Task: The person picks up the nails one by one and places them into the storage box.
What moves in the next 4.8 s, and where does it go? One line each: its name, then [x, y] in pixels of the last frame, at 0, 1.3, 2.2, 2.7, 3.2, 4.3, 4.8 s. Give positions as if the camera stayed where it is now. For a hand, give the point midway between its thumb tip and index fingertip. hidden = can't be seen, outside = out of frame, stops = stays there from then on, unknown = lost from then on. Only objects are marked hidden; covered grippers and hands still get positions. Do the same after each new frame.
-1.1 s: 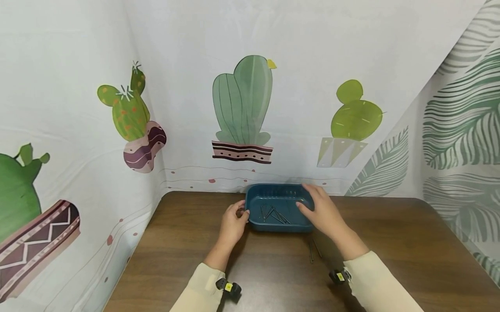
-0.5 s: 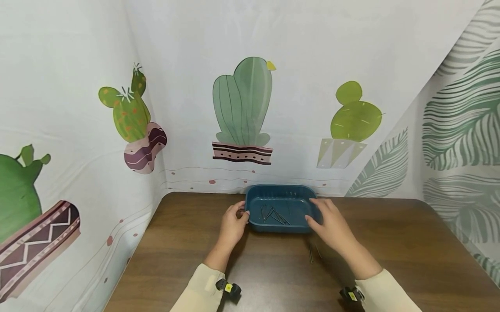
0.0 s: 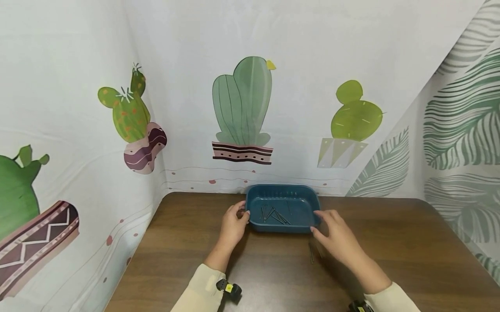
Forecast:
metal nail: [317, 250] [318, 248] [317, 247] [319, 244] [321, 243] [325, 234] [318, 231]
right hand: [316, 221] [327, 256] [328, 257] [328, 255] [331, 251] [331, 236] [324, 230]

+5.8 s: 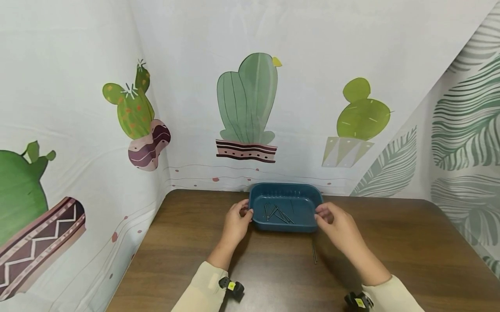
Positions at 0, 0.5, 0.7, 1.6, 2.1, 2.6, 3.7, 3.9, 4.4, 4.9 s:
metal nail: [310, 218] [306, 208] [305, 206] [296, 198] [295, 196] [290, 205] stops
right hand: [319, 214] [315, 204] [312, 202] [301, 190] [299, 188] [297, 183] [303, 187] [303, 188] [303, 193] [307, 200]

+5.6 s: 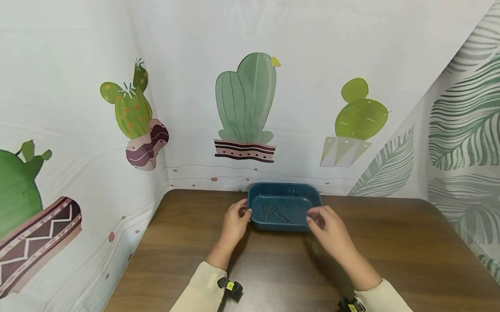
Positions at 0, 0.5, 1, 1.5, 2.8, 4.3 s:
right hand: [310, 218] [312, 238] [318, 248] [318, 249] [321, 250] [330, 257]

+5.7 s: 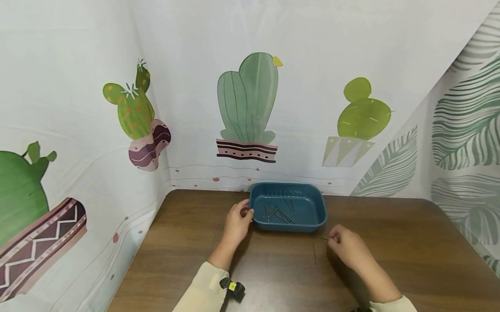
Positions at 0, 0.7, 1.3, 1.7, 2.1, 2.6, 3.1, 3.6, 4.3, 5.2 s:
metal nail: [325, 238] [321, 228] [317, 215] [312, 206] [306, 197] [303, 191] [302, 189] [302, 189] [295, 207] [295, 207]
right hand: [333, 240] [328, 227] [323, 213] [318, 201] [311, 192] [309, 184] [309, 183] [309, 182] [308, 180] [310, 187]

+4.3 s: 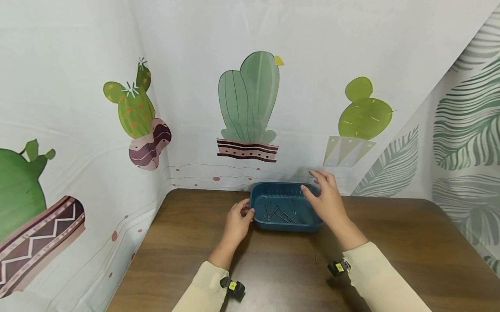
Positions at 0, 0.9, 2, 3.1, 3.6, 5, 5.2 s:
right hand: [309, 179] [311, 187] [315, 213] [319, 256] [322, 264] [322, 259] [323, 257]

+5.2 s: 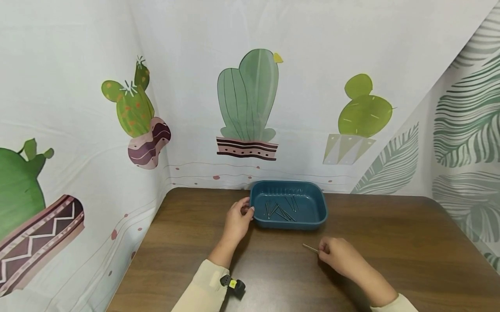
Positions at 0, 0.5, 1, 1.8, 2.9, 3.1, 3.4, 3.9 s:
metal nail: [311, 248] [310, 247] [309, 241] [308, 229] [309, 210] [309, 207] [307, 204] [305, 200]
right hand: [323, 255] [321, 247] [319, 237] [317, 225] [317, 204] [316, 201] [315, 197] [311, 192]

